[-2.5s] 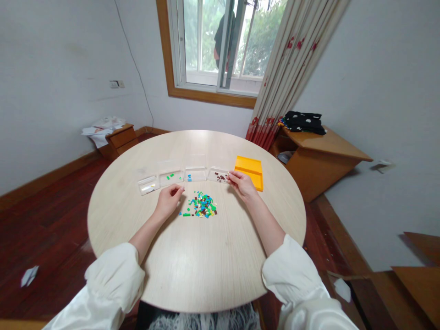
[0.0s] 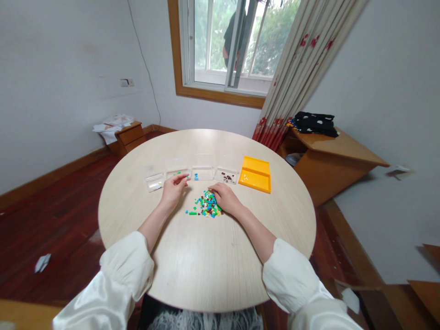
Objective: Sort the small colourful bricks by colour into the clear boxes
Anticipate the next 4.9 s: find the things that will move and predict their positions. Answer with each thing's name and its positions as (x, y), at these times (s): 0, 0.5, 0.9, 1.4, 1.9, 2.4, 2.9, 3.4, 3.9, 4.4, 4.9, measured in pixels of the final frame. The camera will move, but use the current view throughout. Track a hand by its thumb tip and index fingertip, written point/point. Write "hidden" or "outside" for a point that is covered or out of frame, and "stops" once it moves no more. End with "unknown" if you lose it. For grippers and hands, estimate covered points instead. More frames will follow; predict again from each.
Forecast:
small green brick: (188, 175) (173, 173) hidden hidden hidden hidden hidden hidden hidden hidden hidden
left hand: (189, 177)/(188, 175) (173, 175)/(175, 174) (173, 176)/(175, 173) (199, 189)/(202, 189) (202, 195)/(204, 196) (202, 194)/(204, 196) (203, 186)/(202, 188) (206, 187)/(204, 188) (206, 188)/(204, 186) (207, 190)/(204, 188) (208, 191)/(205, 189)

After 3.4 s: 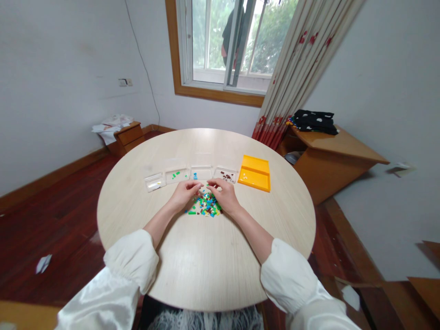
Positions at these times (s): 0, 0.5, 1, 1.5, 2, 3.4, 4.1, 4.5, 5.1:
small green brick: (207, 183) (205, 184) (204, 185) (204, 186) (204, 186) (177, 172) hidden hidden hidden
left hand: (205, 186)/(203, 188) (205, 187)/(203, 185) (206, 190)/(203, 188) (207, 190)/(204, 188) (205, 189)/(203, 187) (177, 175)/(179, 172) (186, 177)/(188, 176) (206, 188)/(206, 189) (205, 190)/(204, 191)
right hand: (208, 186)/(205, 184) (208, 186)/(204, 187) (207, 189)/(204, 189) (207, 188)/(205, 188) (206, 188)/(204, 187) (210, 195)/(205, 196) (212, 190)/(208, 192) (207, 187)/(203, 189) (206, 188)/(203, 190)

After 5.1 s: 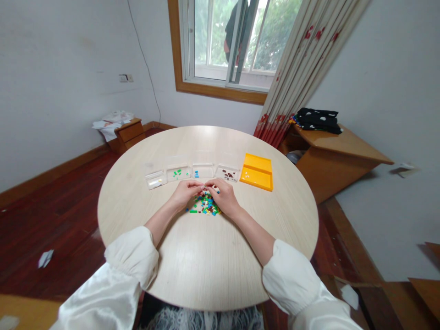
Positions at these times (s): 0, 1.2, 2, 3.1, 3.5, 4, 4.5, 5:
small green brick: (205, 185) (205, 186) (205, 185) (178, 170) hidden hidden hidden hidden
small green brick: hidden hidden hidden hidden hidden hidden (198, 199) (197, 182)
left hand: (207, 188)/(206, 189) (207, 188)/(205, 189) (207, 188)/(205, 187) (177, 175)/(180, 174) (177, 175)/(181, 173) (196, 189)/(195, 191) (200, 203)/(196, 202) (198, 185)/(199, 184)
right hand: (208, 187)/(204, 188) (208, 187)/(205, 186) (207, 187)/(203, 185) (199, 198)/(194, 198) (197, 202)/(193, 204) (208, 190)/(203, 190) (210, 189)/(206, 187) (209, 186)/(205, 185)

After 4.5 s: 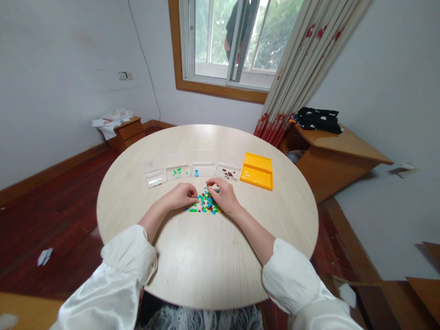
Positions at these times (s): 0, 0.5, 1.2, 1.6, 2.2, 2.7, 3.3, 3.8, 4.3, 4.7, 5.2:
small green brick: (197, 198) (196, 181) (199, 182) (198, 183) (200, 184) (202, 185) (201, 185) (199, 185) (177, 169) hidden hidden
left hand: (200, 202)/(196, 201) (198, 184)/(199, 183) (200, 184)/(200, 182) (201, 185)/(198, 188) (202, 185)/(195, 188) (202, 188)/(202, 187) (204, 189)/(201, 194) (203, 189)/(199, 191) (175, 171)/(176, 170) stops
right hand: (209, 188)/(205, 185) (209, 185)/(205, 184) (206, 186)/(205, 183) (206, 186)/(205, 183) (206, 187)/(204, 182) (205, 187)/(203, 183) (203, 190)/(198, 187) (203, 190)/(197, 186) (206, 189)/(200, 185) (210, 192)/(202, 193) (204, 198)/(200, 198)

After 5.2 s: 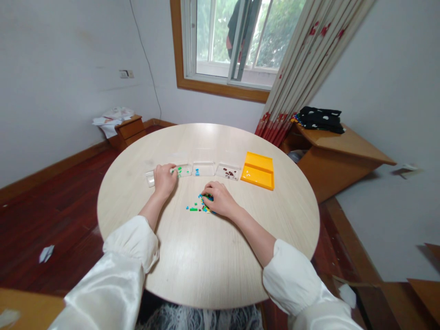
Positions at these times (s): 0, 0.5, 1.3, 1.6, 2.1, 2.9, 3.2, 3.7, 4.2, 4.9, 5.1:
small green brick: hidden hidden (201, 189) (199, 179) (197, 177) (196, 176) (197, 175) (195, 174) (195, 174) (179, 168) (180, 168)
left hand: (175, 170)/(177, 168) (199, 188)/(201, 190) (200, 190)/(201, 193) (200, 184)/(199, 185) (201, 178)/(198, 180) (199, 178)/(195, 179) (199, 180)/(198, 176) (199, 178)/(195, 175) (198, 178)/(195, 174) (179, 172)/(182, 169) (179, 172)/(182, 168)

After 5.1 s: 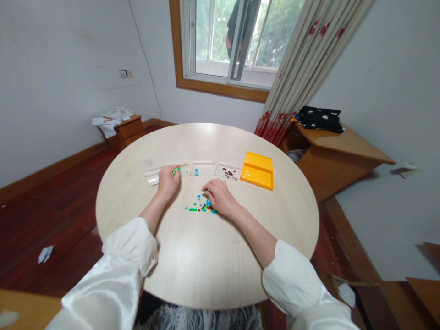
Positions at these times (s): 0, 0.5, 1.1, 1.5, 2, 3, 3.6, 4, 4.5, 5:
small green brick: (203, 192) (207, 184) (207, 181) (207, 184) (206, 182) (178, 169) hidden hidden hidden hidden
left hand: (178, 171)/(181, 168) (195, 178)/(198, 177) (206, 186)/(208, 185) (204, 186)/(205, 186) (204, 185)/(204, 185) (178, 170)/(179, 171) (173, 171)/(175, 170) (174, 170)/(176, 169) (188, 174)/(190, 175) (205, 189)/(205, 190)
right hand: (206, 193)/(202, 193) (209, 187)/(205, 186) (208, 184)/(206, 179) (208, 184)/(207, 179) (207, 185)/(204, 184) (217, 188)/(212, 189) (214, 192)/(207, 194) (213, 192)/(209, 192) stops

